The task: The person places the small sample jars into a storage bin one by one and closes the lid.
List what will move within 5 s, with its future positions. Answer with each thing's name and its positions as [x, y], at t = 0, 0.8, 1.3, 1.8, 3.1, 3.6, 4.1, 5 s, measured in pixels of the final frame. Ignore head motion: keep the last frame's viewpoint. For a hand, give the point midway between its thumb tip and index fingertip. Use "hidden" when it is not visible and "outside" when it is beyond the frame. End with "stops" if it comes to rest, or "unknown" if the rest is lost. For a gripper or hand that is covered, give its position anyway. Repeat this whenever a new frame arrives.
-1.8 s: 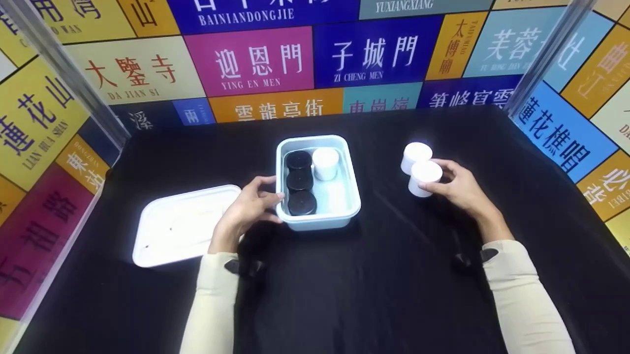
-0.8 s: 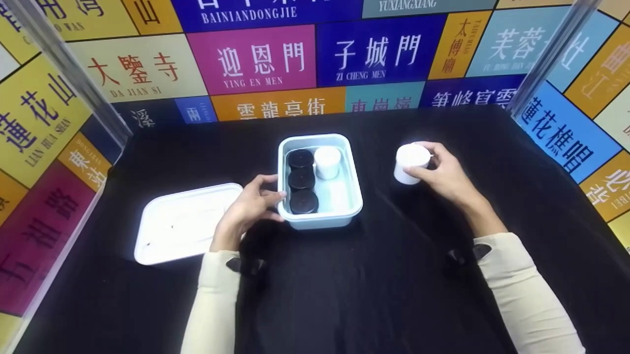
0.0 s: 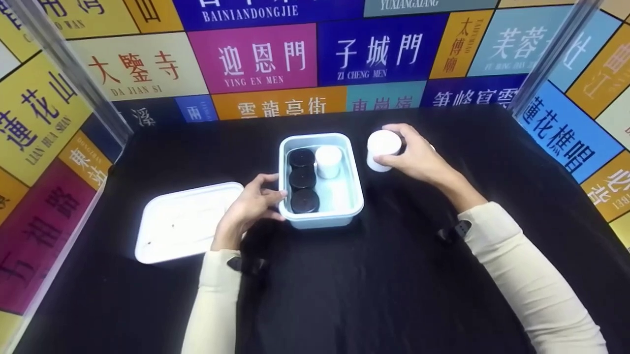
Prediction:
small white jar: [382, 149] [352, 149] [337, 155] [330, 161] [331, 179] stops
right hand: [387, 140] [355, 142] [341, 148] [335, 158] [336, 174] [339, 159] [370, 142] [425, 135]

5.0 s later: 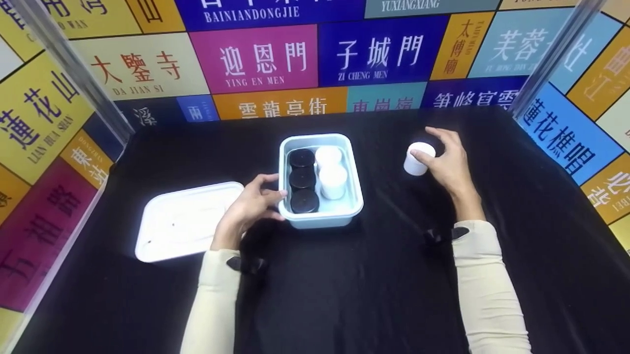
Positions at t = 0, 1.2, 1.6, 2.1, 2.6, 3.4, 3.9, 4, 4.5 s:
small white jar: [418, 158] [419, 158] [417, 155] [413, 149] [406, 142] [390, 139] [374, 142] [371, 144] [346, 161]
right hand: [425, 136] [427, 150] [425, 147] [420, 142] [414, 134] [396, 130] [378, 134] [373, 137] [348, 154]

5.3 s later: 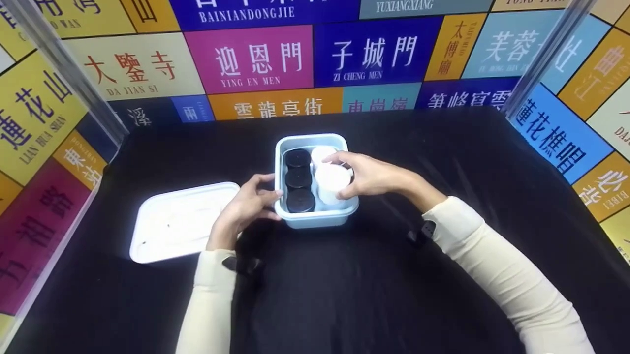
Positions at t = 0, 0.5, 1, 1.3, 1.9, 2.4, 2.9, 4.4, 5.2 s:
small white jar: [334, 183] [331, 191] [330, 197] stops
white plastic bin lid: [184, 222] [184, 222] [184, 222] [184, 222] [184, 222] [184, 222] [187, 221] [261, 143] [295, 155]
left hand: [286, 180] [286, 181] [286, 181] [286, 181] [267, 179] [186, 178] [143, 198] [212, 145] [253, 128]
right hand: [337, 175] [336, 188] [337, 193] [337, 194] [313, 181] [272, 198] [251, 221] [315, 150] [348, 174]

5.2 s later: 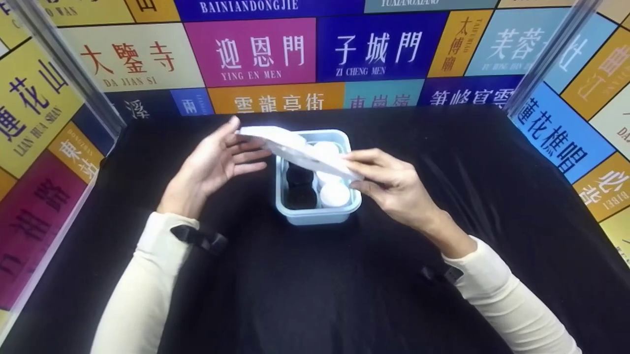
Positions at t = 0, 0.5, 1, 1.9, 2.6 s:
white plastic bin lid: [299, 151] [316, 157] [324, 170] [319, 167] [317, 170]
left hand: [256, 123] [272, 132] [285, 137] [291, 138] [289, 144]
right hand: [353, 171] [376, 164] [370, 148] [358, 153] [355, 157]

